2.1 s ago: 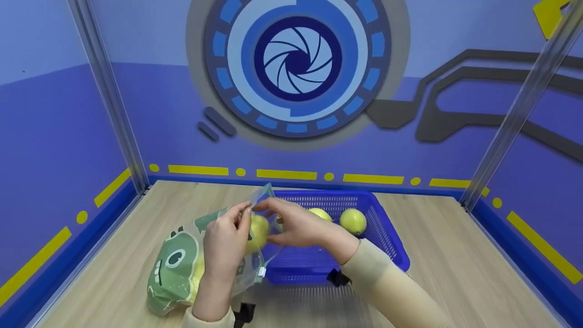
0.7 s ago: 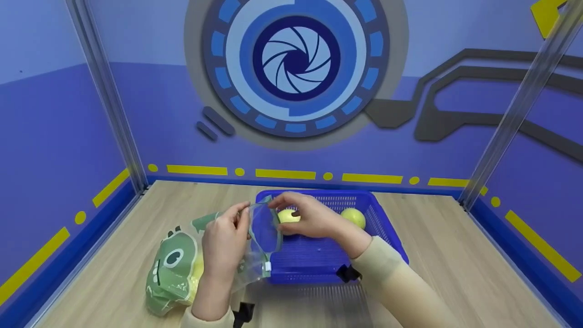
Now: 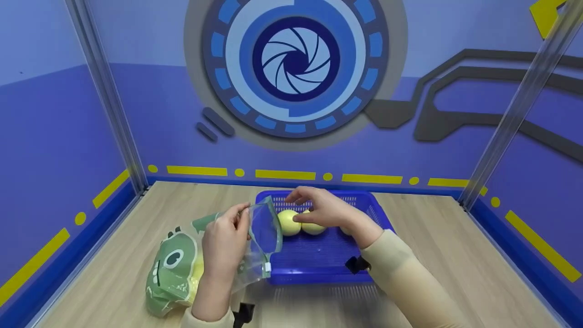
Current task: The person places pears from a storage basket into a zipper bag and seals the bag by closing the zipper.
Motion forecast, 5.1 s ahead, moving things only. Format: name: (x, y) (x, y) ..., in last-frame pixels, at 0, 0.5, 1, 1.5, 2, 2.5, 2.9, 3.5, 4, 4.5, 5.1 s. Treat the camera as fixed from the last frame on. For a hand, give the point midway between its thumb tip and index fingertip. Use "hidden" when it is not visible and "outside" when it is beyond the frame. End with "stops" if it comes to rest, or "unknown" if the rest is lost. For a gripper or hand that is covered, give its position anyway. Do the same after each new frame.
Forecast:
yellow pear: (348, 228) (348, 228) (348, 228) (348, 228) (348, 228) (352, 224) (350, 227) (350, 228) (349, 225) (345, 220) (339, 212)
right hand: (292, 214) (306, 209) (317, 205) (328, 204) (339, 208) (343, 221) (342, 229) (341, 231) (341, 227) (337, 220) (331, 212)

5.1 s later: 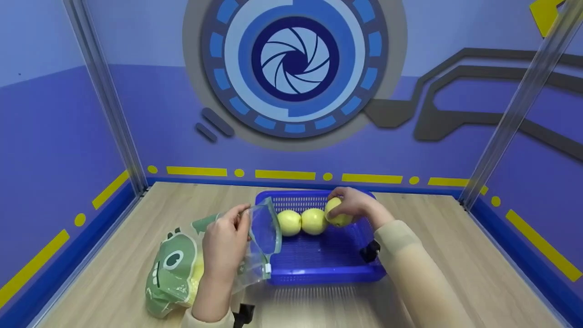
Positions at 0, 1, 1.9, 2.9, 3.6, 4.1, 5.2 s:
yellow pear: (339, 212) (325, 210) (302, 220) (273, 231) (248, 275) stops
right hand: (331, 212) (319, 206) (298, 213) (268, 225) (257, 235) (261, 236) (270, 231)

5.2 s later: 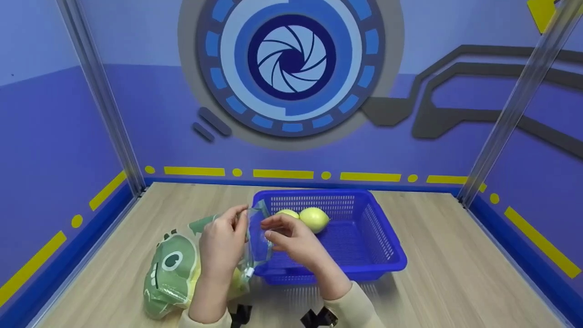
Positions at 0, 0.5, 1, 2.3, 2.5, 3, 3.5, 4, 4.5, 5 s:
right hand: (267, 230) (273, 227) (279, 228) (291, 213) (292, 210) (296, 205) (302, 200) (307, 203) (309, 215) (309, 226)

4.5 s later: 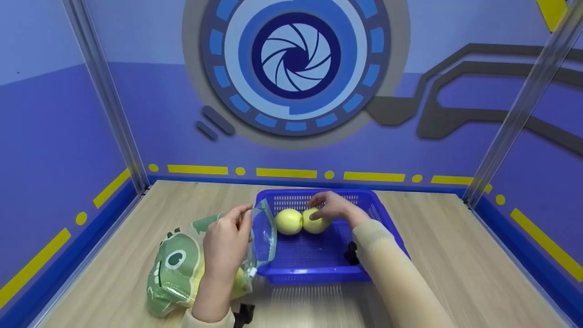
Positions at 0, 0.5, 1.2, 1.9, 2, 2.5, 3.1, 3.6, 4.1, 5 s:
yellow pear: (316, 220) (317, 224) (322, 226) (324, 225) (324, 224) (322, 222) (315, 215) (310, 213) (311, 211) (294, 218)
right hand: (312, 215) (312, 226) (316, 227) (318, 225) (318, 225) (316, 222) (308, 212) (304, 210) (306, 206) (293, 209)

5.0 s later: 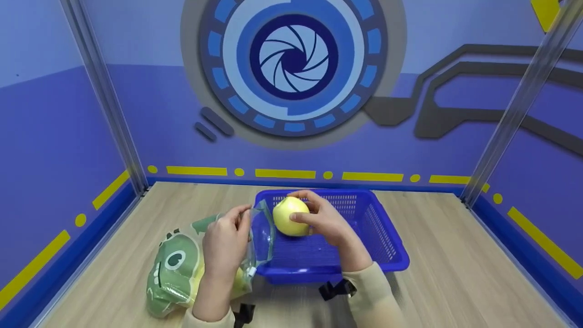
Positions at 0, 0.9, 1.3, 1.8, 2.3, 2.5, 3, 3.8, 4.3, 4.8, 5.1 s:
yellow pear: (291, 216) (262, 232) (253, 233) hidden hidden hidden hidden hidden hidden hidden hidden
right hand: (291, 209) (260, 226) (253, 231) (252, 236) (255, 233) (258, 232) (264, 228) (272, 225) (277, 224) (283, 218) (285, 214)

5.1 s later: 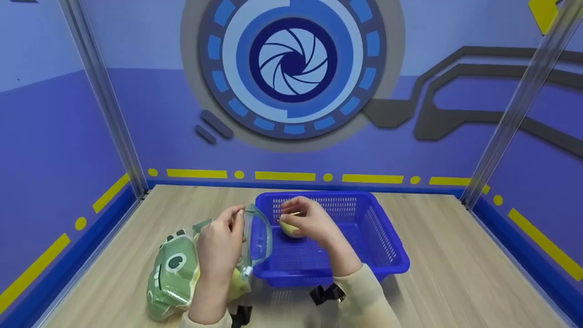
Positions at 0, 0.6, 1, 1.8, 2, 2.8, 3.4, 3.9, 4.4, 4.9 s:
yellow pear: (292, 225) (292, 225) (292, 225) (292, 225) (292, 225) (295, 229) (296, 229) (295, 224) (295, 219) (293, 213)
right hand: (285, 216) (288, 205) (289, 204) (291, 208) (291, 211) (290, 231) (291, 231) (290, 225) (291, 220) (288, 214)

